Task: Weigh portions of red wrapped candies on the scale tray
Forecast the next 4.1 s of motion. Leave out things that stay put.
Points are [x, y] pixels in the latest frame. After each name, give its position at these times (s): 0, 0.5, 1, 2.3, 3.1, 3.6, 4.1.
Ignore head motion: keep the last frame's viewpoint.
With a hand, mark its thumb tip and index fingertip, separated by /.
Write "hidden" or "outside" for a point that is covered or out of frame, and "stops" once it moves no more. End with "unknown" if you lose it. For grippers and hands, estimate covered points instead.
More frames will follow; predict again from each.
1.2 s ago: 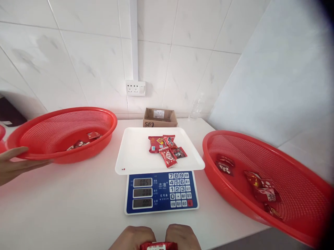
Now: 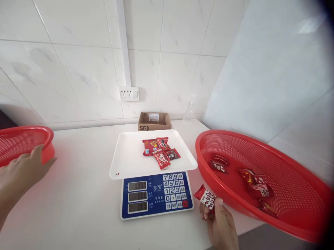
red candy with white characters: [162, 159] [162, 159] [162, 159] [162, 159] [125, 134] hidden hidden
red and black candy: [173, 154] [173, 154] [173, 154] [173, 154] [173, 154] [173, 154] [167, 147]

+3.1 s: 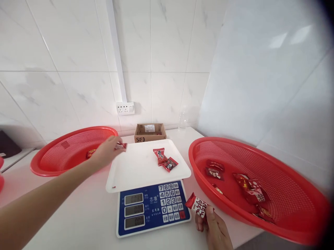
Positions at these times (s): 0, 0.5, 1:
red and black candy: [170, 165] [170, 165] [163, 157]
left hand: [126, 148]/[122, 146] [169, 163]/[166, 150] [165, 158]/[161, 156]

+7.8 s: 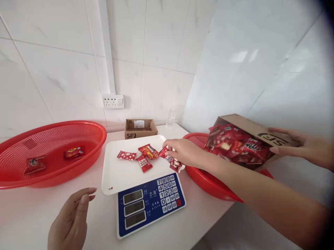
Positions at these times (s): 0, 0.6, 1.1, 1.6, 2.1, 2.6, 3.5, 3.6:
red candy with white end: [176, 165] [162, 165] stops
long dark red candy: [166, 153] [141, 153] [139, 172] [139, 172] [139, 172] [139, 172] [132, 161] [134, 158]
left hand: [87, 196]/[90, 191] [87, 195]/[93, 191] [85, 195]/[92, 191] [83, 196]/[91, 192] [83, 194]/[90, 192] [88, 199]/[90, 191] [137, 161]/[136, 156] [139, 157]/[136, 155]
right hand: [168, 151]/[164, 151] [133, 140]/[135, 143] [137, 129]/[139, 135] [222, 150]/[219, 149] [215, 178]/[212, 171] [188, 190]/[186, 180] [191, 190]/[186, 183] [190, 191]/[186, 183]

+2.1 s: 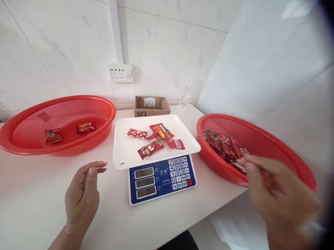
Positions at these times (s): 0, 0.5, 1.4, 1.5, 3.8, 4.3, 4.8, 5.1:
red plastic basket: hidden hidden outside outside outside outside outside [35, 141]
long dark red candy: [150, 150] [150, 150] [141, 139] [144, 136] [142, 149] stops
left hand: [93, 167]/[101, 165] [99, 172]/[101, 165] [147, 140]/[146, 134] [150, 136]/[147, 133] unknown
right hand: [243, 165]/[241, 156] [200, 171]/[198, 162] [203, 172]/[197, 164] [202, 172]/[197, 164] [202, 172]/[194, 166] stops

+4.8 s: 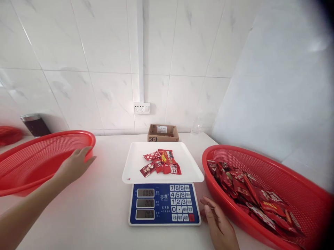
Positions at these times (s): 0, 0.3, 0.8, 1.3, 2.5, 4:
red plastic basket: [44, 161] [85, 150] [96, 145] stops
long dark red candy: [148, 169] [148, 169] [148, 169] [154, 165] [105, 153] [105, 153]
left hand: [92, 154]/[90, 149] [126, 151]/[125, 144] [135, 148]/[133, 141] [161, 171]/[161, 153] [181, 179]/[180, 160] [159, 149]/[161, 148]

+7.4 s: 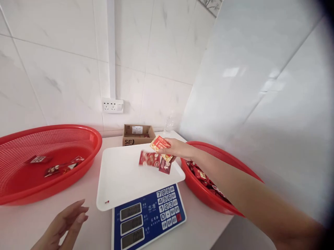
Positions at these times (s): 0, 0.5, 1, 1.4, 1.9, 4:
red flower-patterned candy: [150, 159] [139, 180] [139, 180] [139, 180] [135, 179] [132, 171]
small maroon candy: [166, 164] [156, 170] stops
red candy with gold edges: [161, 145] [157, 151] [145, 155] [144, 160] stops
right hand: [156, 152]/[157, 147] [153, 152]/[155, 152] [139, 155]/[141, 156] [146, 152]/[146, 143] [139, 188]/[133, 169] [195, 171]/[190, 159]

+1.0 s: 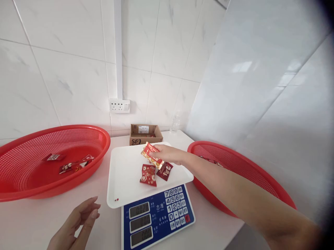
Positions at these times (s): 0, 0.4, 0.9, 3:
red flower-patterned candy: [149, 175] [149, 175] [144, 179] [139, 170]
right hand: [147, 154]/[148, 155] [153, 151]/[153, 143] [147, 188]/[141, 168] [203, 171]/[198, 160]

